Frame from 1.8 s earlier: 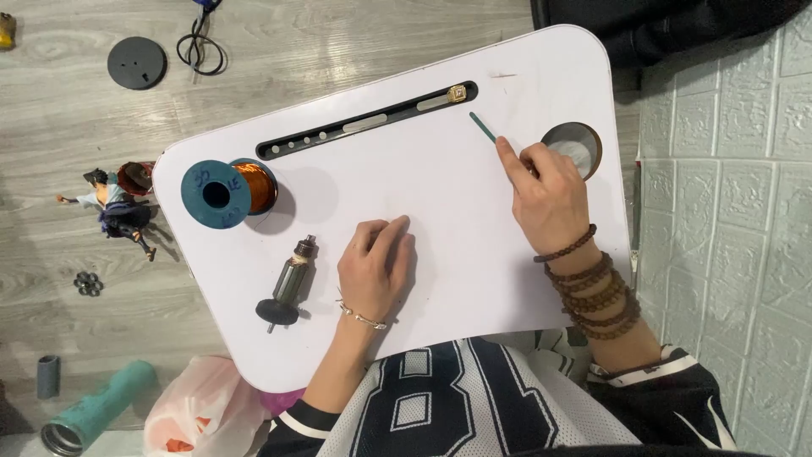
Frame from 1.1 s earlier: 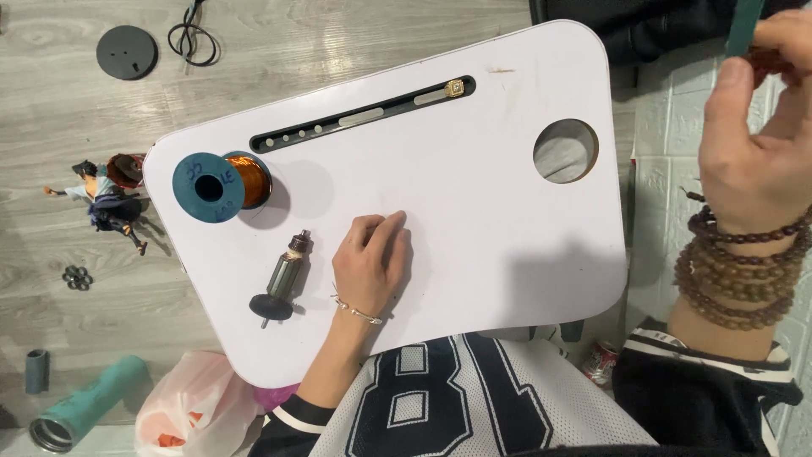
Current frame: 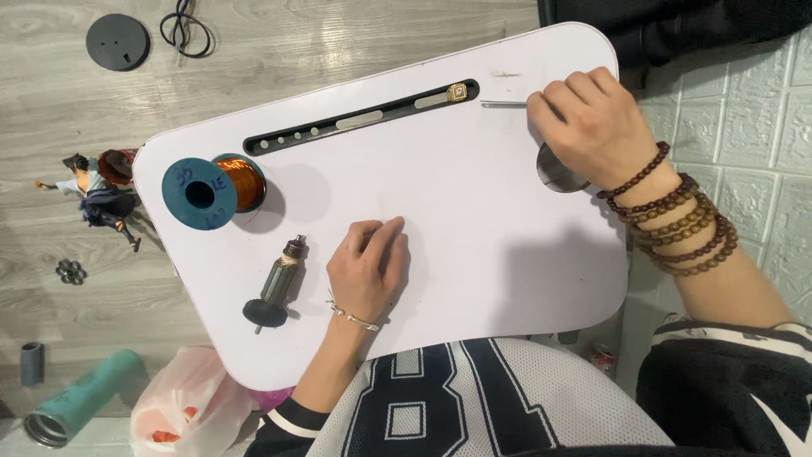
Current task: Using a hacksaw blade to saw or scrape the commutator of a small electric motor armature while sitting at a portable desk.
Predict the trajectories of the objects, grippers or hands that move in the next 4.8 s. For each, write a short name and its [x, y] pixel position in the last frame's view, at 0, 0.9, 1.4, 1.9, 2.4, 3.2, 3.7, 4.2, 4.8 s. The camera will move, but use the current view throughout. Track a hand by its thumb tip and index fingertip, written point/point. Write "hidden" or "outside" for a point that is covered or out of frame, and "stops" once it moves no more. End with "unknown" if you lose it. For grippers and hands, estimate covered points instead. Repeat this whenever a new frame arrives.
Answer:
green hacksaw blade: [520, 104] [598, 119] [618, 91] [614, 68] [615, 91] [613, 64] [617, 77] [623, 100] [650, 65]
right hand: [544, 102]/[540, 97] [510, 132]/[506, 133] [538, 100]/[533, 97] [526, 102]/[520, 96] [520, 118]/[518, 123] [527, 93]/[521, 90] [528, 94]/[525, 96] [539, 111]/[532, 109] [557, 77]/[549, 76]

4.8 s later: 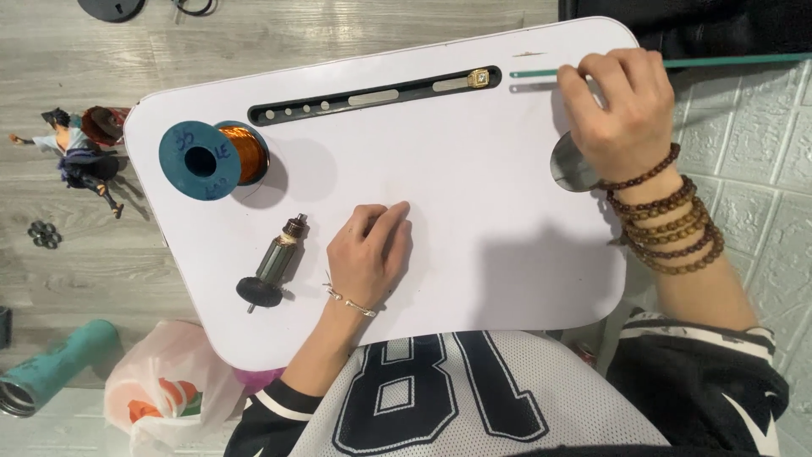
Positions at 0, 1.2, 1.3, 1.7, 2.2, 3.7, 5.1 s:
green hacksaw blade: [667, 63] [573, 51] [586, 59] [483, 197] [481, 196] [491, 193] [349, 171]
small electric motor armature: [275, 263] [275, 263] [275, 263] [275, 263] [299, 249] [318, 198] [314, 197]
left hand: [402, 221]/[402, 205] [407, 251]/[406, 233] [387, 278]/[389, 264] [290, 265]/[272, 244] [318, 245]/[293, 230] [330, 201]/[309, 178] [327, 199]/[307, 174]
right hand: [572, 70]/[564, 68] [603, 70]/[583, 48] [612, 78]/[593, 63] [444, 199]/[429, 187] [446, 327]/[465, 330] [543, 233]/[551, 223] [405, 235]/[383, 209]

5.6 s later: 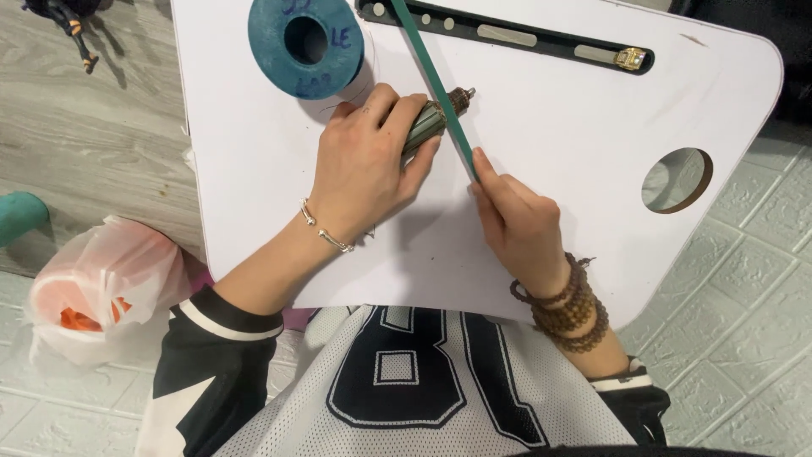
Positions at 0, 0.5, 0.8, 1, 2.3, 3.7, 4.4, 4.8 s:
green hacksaw blade: [443, 99] [439, 88] [439, 81] [464, 125] [445, 98] [468, 122] [437, 73] [491, 176]
small electric motor armature: [422, 128] [434, 125] [432, 121] [440, 127] [433, 128] [443, 128] stops
left hand: [429, 132]/[423, 98] [448, 139]/[435, 99] [448, 140]/[434, 103] [453, 141]/[439, 102] [451, 140]/[433, 102] [456, 144]/[446, 103] [458, 148]/[445, 108] [459, 140]/[442, 104]
right hand: [479, 186]/[473, 151] [480, 173]/[470, 140] [485, 179]/[474, 145] [499, 204]/[490, 174] [491, 182]/[479, 149] [499, 206]/[493, 175] [484, 162]/[472, 133] [519, 243]/[515, 220]

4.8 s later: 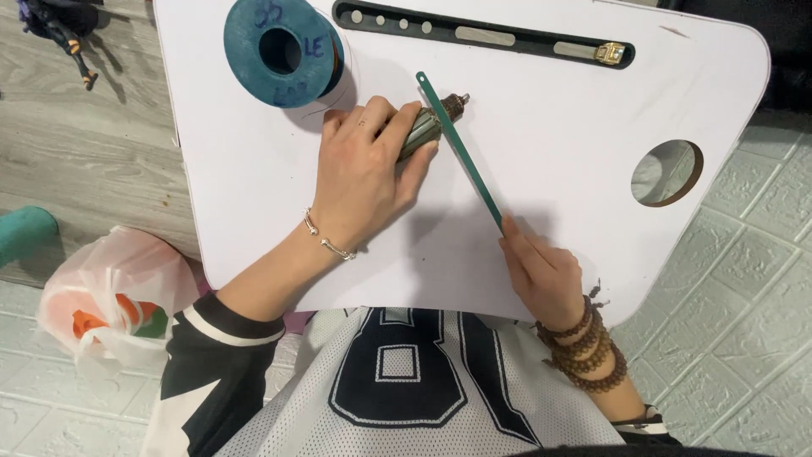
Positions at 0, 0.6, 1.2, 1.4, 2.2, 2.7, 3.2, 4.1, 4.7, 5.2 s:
green hacksaw blade: [473, 175] [423, 83] [465, 154] [448, 122] [472, 163] [436, 110] [436, 96] [418, 70] [466, 160] [448, 63]
right hand: [503, 240]/[497, 217] [461, 155]/[445, 124] [498, 227]/[494, 203] [485, 202]/[476, 179] [505, 239]/[498, 218] [477, 190]/[465, 163] [476, 190]/[464, 150] [456, 163]/[445, 121] [496, 228]/[491, 208] [487, 159]/[479, 126]

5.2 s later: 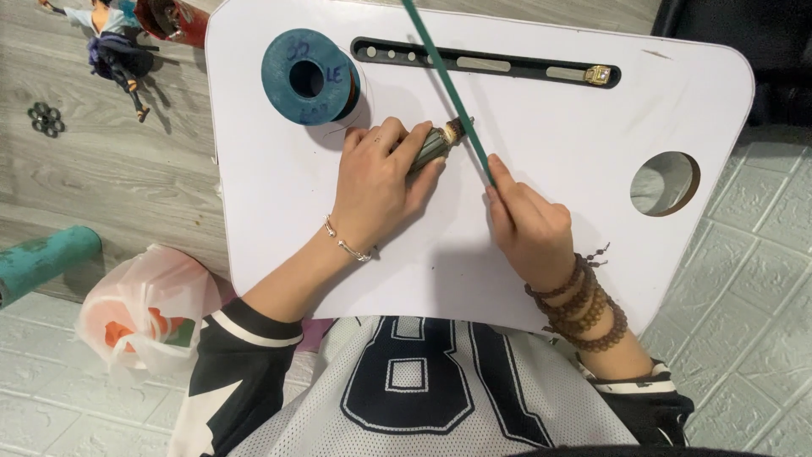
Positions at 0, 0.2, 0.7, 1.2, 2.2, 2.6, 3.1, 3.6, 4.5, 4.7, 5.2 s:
green hacksaw blade: [455, 99] [458, 103] [440, 123] [411, 134] [443, 150] [441, 138] [435, 119] [439, 137] [435, 139] [424, 119] [430, 129]
small electric motor armature: [428, 149] [426, 150] [423, 155] stops
left hand: [442, 159]/[431, 126] [441, 158]/[428, 125] [445, 163]/[434, 121] [441, 166]/[434, 129] [434, 175]/[428, 139] [433, 169]/[427, 140] [432, 169]/[427, 143] [431, 168]/[426, 144] [431, 166]/[422, 150] stops
right hand: [493, 182]/[484, 153] [485, 187]/[487, 158] [491, 183]/[478, 163] [477, 187]/[467, 159] [491, 220]/[482, 194] [476, 214]/[467, 181] [472, 204]/[462, 169] [473, 216]/[461, 179] [468, 215]/[454, 184] [470, 196]/[450, 165] [469, 207]/[452, 177]

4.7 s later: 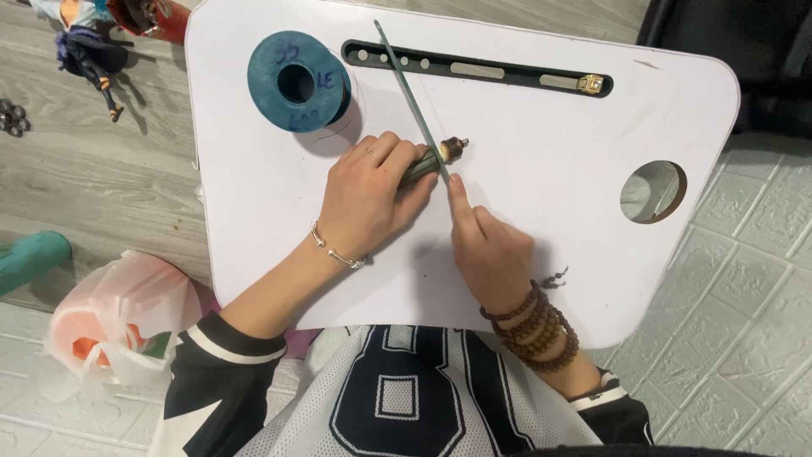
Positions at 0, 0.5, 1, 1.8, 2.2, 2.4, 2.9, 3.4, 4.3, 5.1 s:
green hacksaw blade: [422, 123] [428, 134] [437, 150] [434, 130] [447, 130] [481, 106] [594, 87] [565, 49] [582, 75] [551, 100]
small electric motor armature: [419, 166] [418, 166] [420, 165] [430, 171] [428, 173] [433, 170] [438, 169] [440, 173] [469, 173] [454, 178]
left hand: [431, 175]/[422, 158] [432, 172]/[420, 156] [431, 173]/[422, 156] [440, 184]/[430, 167] [442, 179]/[425, 168] [442, 180]/[425, 162] [449, 178]/[430, 166] [449, 185]/[431, 168] [468, 181]/[472, 153] [455, 188]/[462, 158]
right hand: [468, 204]/[449, 172] [466, 215]/[450, 184] [472, 228]/[456, 198] [474, 208]/[456, 176] [476, 213]/[477, 171] [506, 206]/[503, 167] [565, 221]/[563, 176] [555, 184]/[558, 138] [561, 158]/[555, 121] [559, 180]/[570, 148]

